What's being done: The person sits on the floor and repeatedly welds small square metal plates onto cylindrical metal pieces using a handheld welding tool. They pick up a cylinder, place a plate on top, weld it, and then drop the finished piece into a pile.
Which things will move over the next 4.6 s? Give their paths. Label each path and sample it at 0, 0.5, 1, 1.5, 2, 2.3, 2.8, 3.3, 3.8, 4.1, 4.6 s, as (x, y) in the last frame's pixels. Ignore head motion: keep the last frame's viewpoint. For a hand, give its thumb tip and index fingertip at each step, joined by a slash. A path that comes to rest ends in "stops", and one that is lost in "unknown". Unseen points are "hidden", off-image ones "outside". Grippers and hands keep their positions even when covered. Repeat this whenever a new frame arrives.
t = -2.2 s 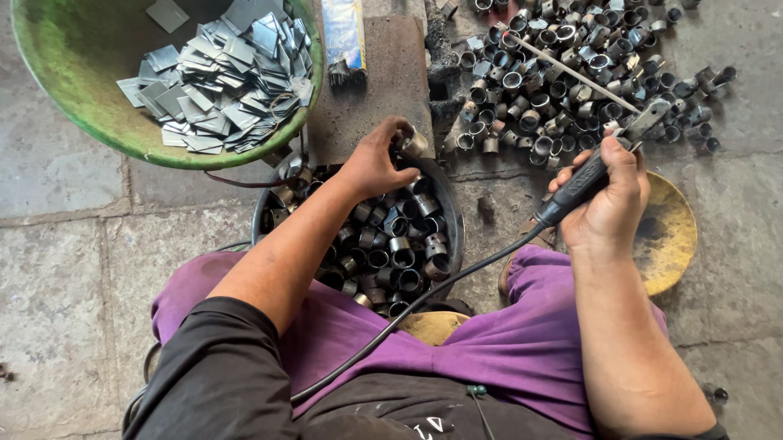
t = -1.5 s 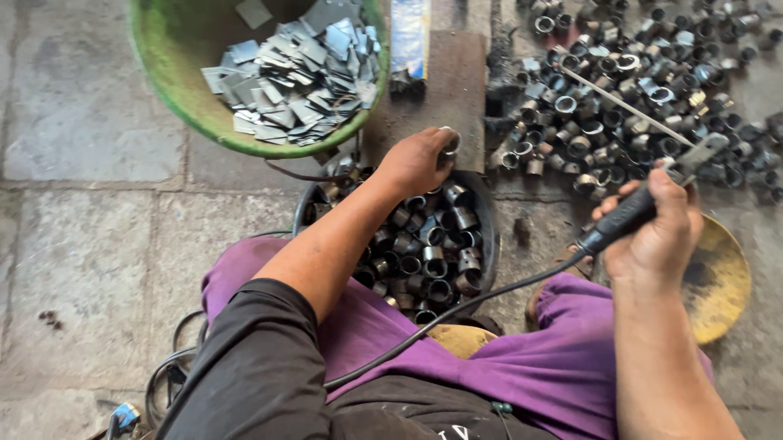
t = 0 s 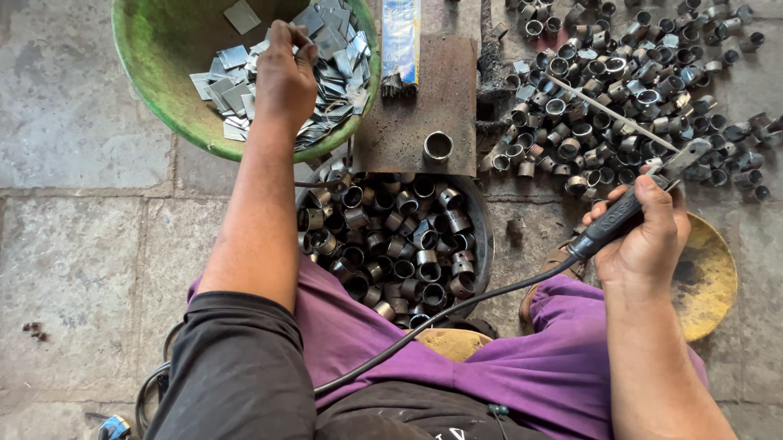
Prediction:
black welding electrode holder with rod: (631, 205) (626, 210) (620, 211) (583, 207) (540, 215) (528, 217) (524, 217) (523, 217) (522, 216) (521, 217) (538, 211)
small square metal plate: hidden (409, 106) (442, 144) stops
left hand: (307, 43)/(305, 42) (407, 125)/(408, 89) (433, 163)/(430, 129) (434, 164)/(426, 123) (435, 162)/(431, 153) (435, 161)/(432, 150) (436, 162)/(432, 152) (440, 167)/(431, 155) (432, 171)/(440, 136) (424, 179)/(420, 148) (440, 166)/(432, 150)
right hand: (647, 182)/(646, 172) (637, 187)/(638, 174) (628, 190)/(630, 176) (545, 215)/(581, 193) (503, 233)/(546, 195) (491, 235)/(531, 195) (487, 236)/(524, 197) (488, 235)/(525, 195) (489, 233)/(518, 199) (491, 232)/(526, 189) (498, 219)/(547, 185)

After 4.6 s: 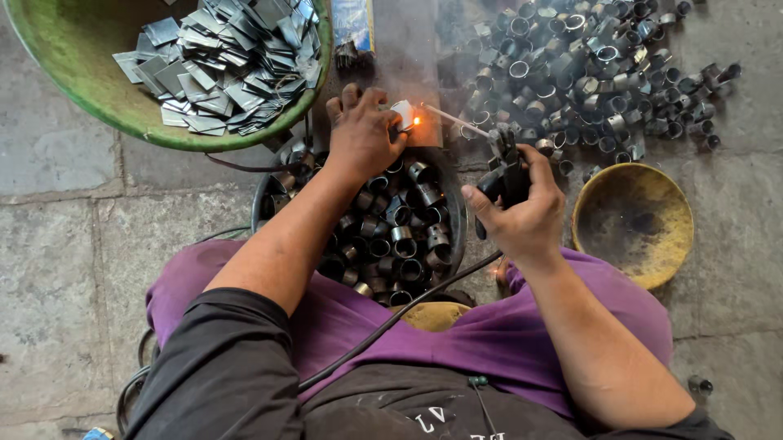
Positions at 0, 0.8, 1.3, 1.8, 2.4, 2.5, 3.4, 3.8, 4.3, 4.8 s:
black welding electrode holder with rod: (503, 177) (470, 187) (467, 187) (534, 171) (577, 171) (583, 168) (618, 160) (607, 166) (597, 170) (595, 173)
left hand: (405, 139)/(396, 123) (350, 71)/(347, 46) (354, 67)/(350, 49) (360, 68)/(356, 48) (400, 137)/(419, 84) (416, 131)/(416, 75) (378, 235)/(365, 216) (402, 216)/(398, 204) (371, 234)/(377, 221) (394, 218)/(390, 209)
right hand: (464, 189)/(511, 150) (439, 206)/(469, 169) (438, 204)/(464, 172) (536, 149)/(550, 139) (591, 135)/(585, 138) (594, 136)/(593, 134) (642, 127)/(628, 130) (636, 132)/(623, 132) (621, 134)/(615, 131) (613, 143)/(608, 138)

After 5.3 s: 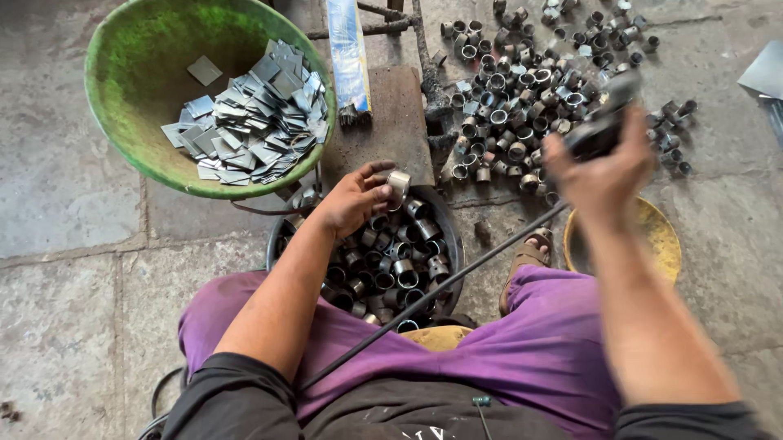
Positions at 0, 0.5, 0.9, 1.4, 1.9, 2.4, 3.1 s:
black welding electrode holder with rod: (597, 128) (774, 95) (490, 211) (497, 204) (486, 209) (485, 211) (471, 218)
short metal cylinder: (396, 187) (382, 178) (378, 180) stops
small square metal plate: hidden hidden hidden hidden hidden (272, 131) (375, 176)
left hand: (387, 190)/(392, 167) (389, 186)/(375, 164) (386, 192)/(375, 159) (331, 163)/(326, 153) (265, 142)/(254, 124) (277, 144)/(264, 131) (372, 194)/(360, 162)
right hand: (557, 132)/(599, 114) (722, 101)/(782, 83) (458, 220)/(482, 198) (464, 212)/(491, 193) (456, 220)/(484, 194) (457, 221)/(486, 188) (443, 231)/(468, 203)

